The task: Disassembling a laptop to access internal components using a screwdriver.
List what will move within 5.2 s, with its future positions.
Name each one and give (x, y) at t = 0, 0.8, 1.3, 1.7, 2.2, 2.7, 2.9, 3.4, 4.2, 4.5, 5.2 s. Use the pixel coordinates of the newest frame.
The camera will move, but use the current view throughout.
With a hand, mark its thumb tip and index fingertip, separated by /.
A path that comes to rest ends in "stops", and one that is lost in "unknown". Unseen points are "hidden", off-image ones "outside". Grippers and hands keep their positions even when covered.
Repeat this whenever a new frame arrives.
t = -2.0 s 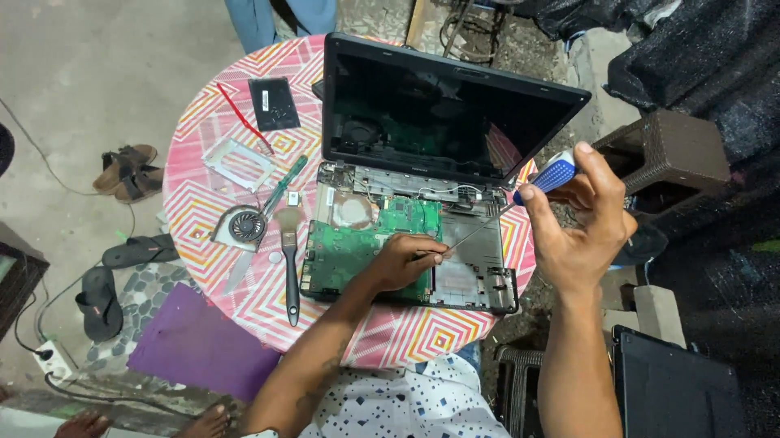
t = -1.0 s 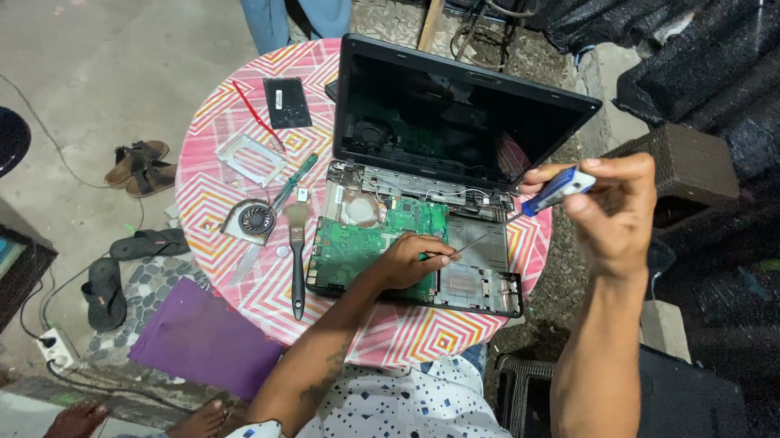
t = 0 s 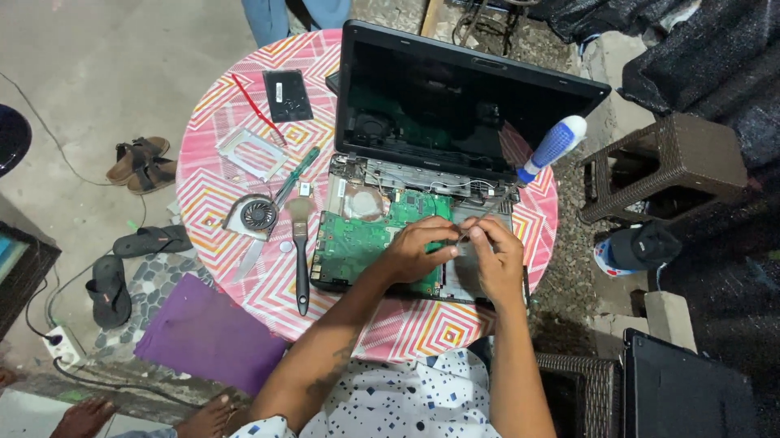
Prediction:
blue and white screwdriver: (523, 179) (537, 189) (541, 198) (531, 195) (642, 200) (657, 217) (636, 220) (646, 243) (572, 224) (570, 217) (560, 224)
left hand: (458, 250)/(457, 242) (457, 246)/(460, 248) (461, 251)/(456, 243) (458, 248)/(454, 246) (446, 261)/(456, 251) (337, 166)/(335, 164) (288, 109)/(289, 106) (276, 123)/(277, 121) (464, 270)/(477, 264) (464, 274)/(469, 275) (464, 281)/(469, 280)
right hand: (473, 226)/(463, 226) (471, 232)/(460, 224) (461, 239)/(457, 230) (460, 240)/(458, 241) (517, 233)/(503, 240) (534, 238)/(522, 244) (516, 237)/(503, 242) (527, 249)/(514, 253) (483, 251)/(476, 260) (589, 222)/(629, 185) (588, 216)/(645, 185)

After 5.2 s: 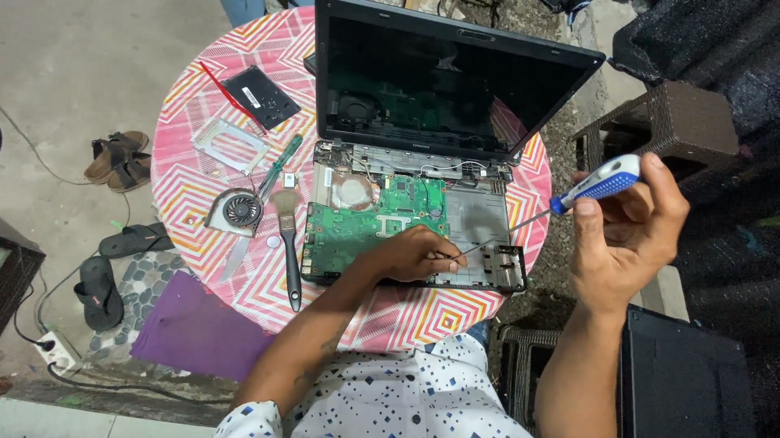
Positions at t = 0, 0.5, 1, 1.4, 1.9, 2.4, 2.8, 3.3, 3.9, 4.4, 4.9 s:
blue and white screwdriver: (556, 207) (542, 210) (545, 201) (526, 199) (546, 212) (544, 210) (601, 210) (649, 220) (620, 223) (601, 208) (544, 268)
left hand: (459, 269)/(464, 267) (456, 263)/(471, 260) (464, 260)/(453, 263) (461, 258)/(452, 257) (460, 258)/(453, 254) (460, 260)/(450, 255) (449, 252)/(447, 247) (439, 257)/(436, 253) (265, 106)/(260, 100) (394, 246)/(398, 243) (405, 309)/(410, 295)
right hand: (585, 199)/(646, 163) (613, 190)/(614, 161) (471, 240)/(469, 234) (461, 242)/(460, 240) (463, 244)/(459, 240) (461, 247)/(457, 242) (497, 241)/(488, 255) (525, 238)/(514, 259) (507, 244)/(490, 258) (485, 245)/(477, 263) (439, 288)/(430, 294)

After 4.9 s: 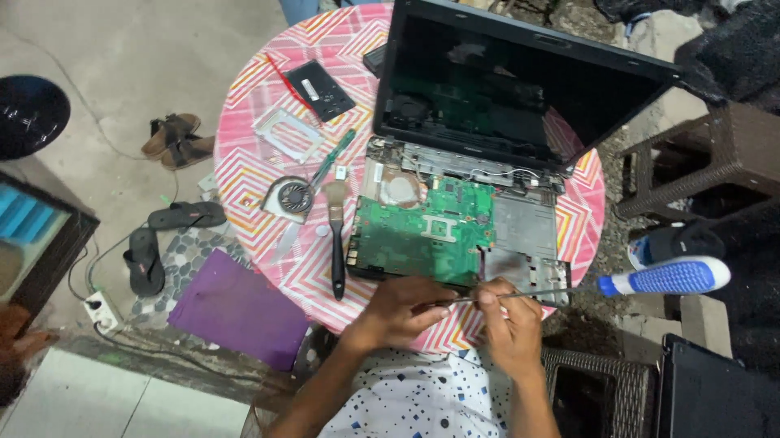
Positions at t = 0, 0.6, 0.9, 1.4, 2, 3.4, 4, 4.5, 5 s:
blue and white screwdriver: (602, 286) (560, 250) (548, 244) (551, 242) (556, 250) (510, 58) (506, 80) (499, 70) (513, 71)
left hand: (448, 311)/(453, 298) (439, 300)/(448, 290) (440, 304)/(449, 292) (446, 305)/(450, 293) (448, 306)/(453, 296) (464, 161)/(467, 152) (458, 163)/(462, 154) stops
right hand: (487, 294)/(474, 299) (484, 303)/(481, 285) (474, 316)/(467, 311) outside outside (482, 412)/(464, 399) (504, 109)/(504, 97) (497, 105)/(495, 107) (518, 83)/(530, 76)

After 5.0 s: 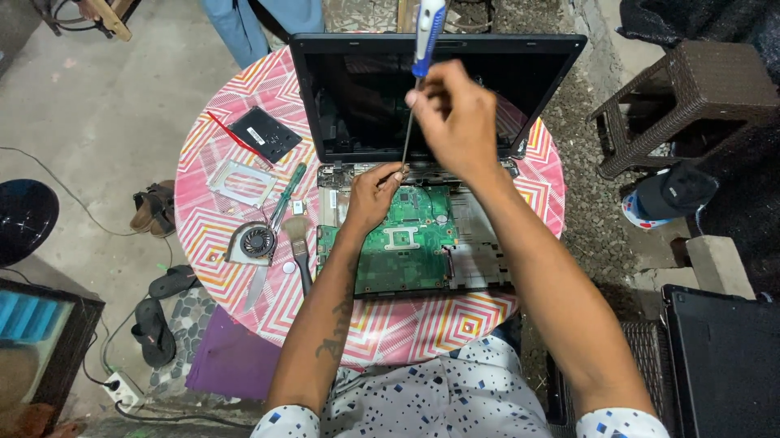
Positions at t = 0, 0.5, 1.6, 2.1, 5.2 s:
blue and white screwdriver: (418, 80) (403, 73) (404, 76) (415, 74) (408, 83)
right hand: (414, 94)/(423, 86) (414, 15)/outside (400, 8)/outside (416, 7)/outside (425, 34)/(408, 27)

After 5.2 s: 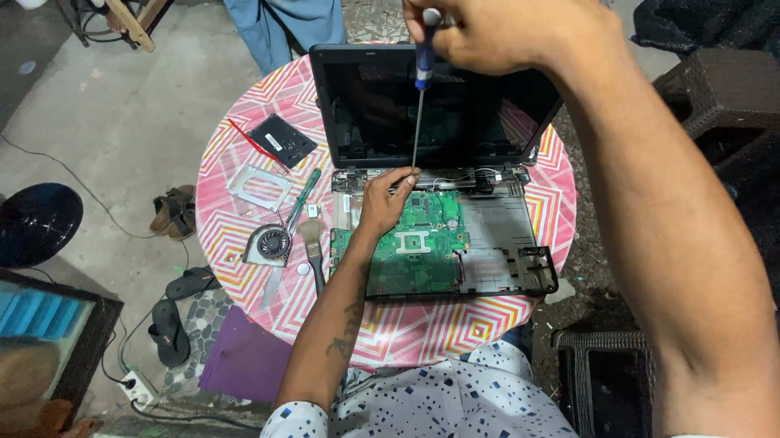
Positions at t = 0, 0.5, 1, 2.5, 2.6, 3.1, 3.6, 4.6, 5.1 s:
blue and white screwdriver: (422, 90) (408, 81) (423, 90) (530, 67) (529, 72) (504, 66) (482, 98) (443, 87) (450, 87)
left hand: (414, 178)/(418, 168) (413, 178)/(413, 175) (413, 174)/(416, 169) (334, 174)/(335, 174) (293, 160)/(296, 160) (317, 157)/(322, 146) (430, 188)/(430, 174) stops

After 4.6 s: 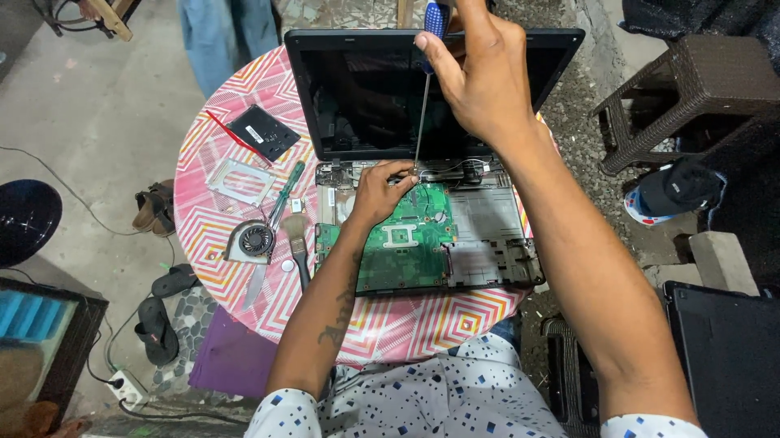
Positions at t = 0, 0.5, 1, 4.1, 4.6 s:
left hand: (416, 177)/(416, 165) (416, 178)/(415, 162) (408, 162)/(415, 146) (426, 153)/(424, 154) (424, 156)/(424, 156)
right hand: (421, 34)/outside (423, 29)/(448, 8) (438, 22)/(420, 10) unknown

